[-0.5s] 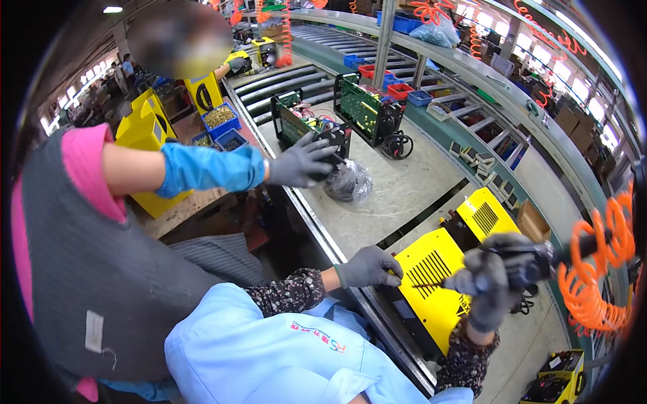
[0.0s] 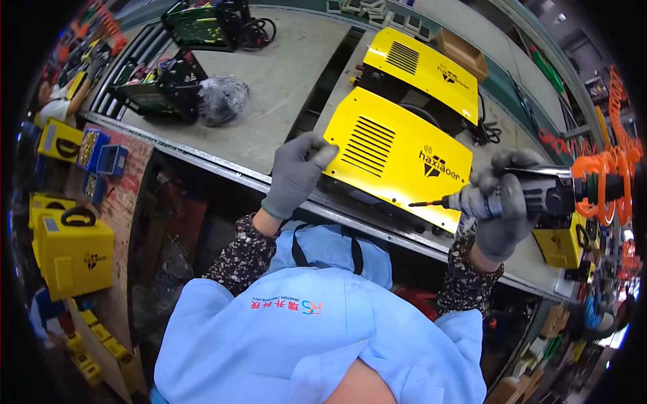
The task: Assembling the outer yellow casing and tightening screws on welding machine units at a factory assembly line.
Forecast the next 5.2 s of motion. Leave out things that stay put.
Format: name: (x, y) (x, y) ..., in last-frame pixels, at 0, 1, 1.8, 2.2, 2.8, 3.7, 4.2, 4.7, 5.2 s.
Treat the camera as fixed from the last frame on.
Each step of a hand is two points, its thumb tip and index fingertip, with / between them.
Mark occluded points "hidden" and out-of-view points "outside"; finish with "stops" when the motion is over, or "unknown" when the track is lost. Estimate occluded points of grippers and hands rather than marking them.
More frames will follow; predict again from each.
pneumatic screwdriver with orange coiled hose: (524, 197) (507, 185) (485, 166) (476, 161) (559, 243) (541, 238) (538, 233) (547, 232) (494, 215)
left hand: (331, 152)/(330, 156) (399, 188)/(401, 187) (390, 204)/(396, 195) (389, 205)/(393, 195) (407, 192)/(401, 193) (431, 229)/(443, 225) (437, 232)/(445, 224) (438, 236)/(441, 224) (451, 183)/(444, 193)
right hand: (509, 182)/(519, 150) (477, 168)/(488, 140) (435, 161)/(453, 143) (427, 160)/(447, 140) (555, 221)/(564, 203) (526, 214)/(539, 198) (510, 215)/(532, 197) (533, 217)/(545, 196) (487, 209)/(494, 210)

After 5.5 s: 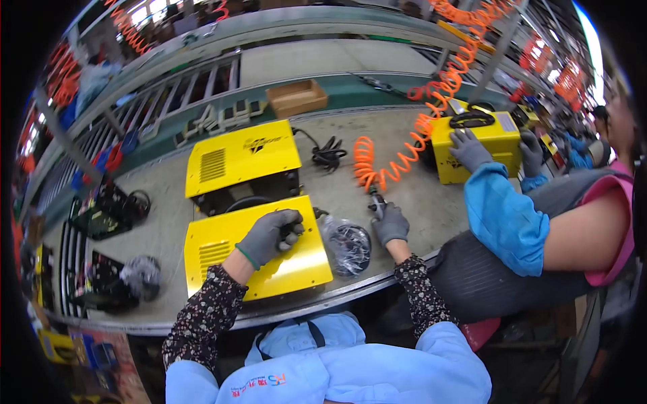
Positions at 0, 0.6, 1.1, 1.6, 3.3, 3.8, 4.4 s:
yellow welding machine: (257, 255) (257, 255) (257, 255) (257, 255) (281, 244) (277, 249) (269, 238)
left hand: (294, 210)/(298, 219) (282, 178)/(279, 178) (292, 184)/(295, 176) (288, 180)/(294, 171) (209, 242)/(213, 242) (210, 244)/(217, 245) (197, 238)/(204, 232)
right hand: (375, 220)/(389, 209) (379, 219)/(392, 207) (383, 222)/(398, 202) (385, 219)/(401, 198) (331, 196)/(334, 198) (315, 202)/(315, 201) (324, 217)/(323, 176)

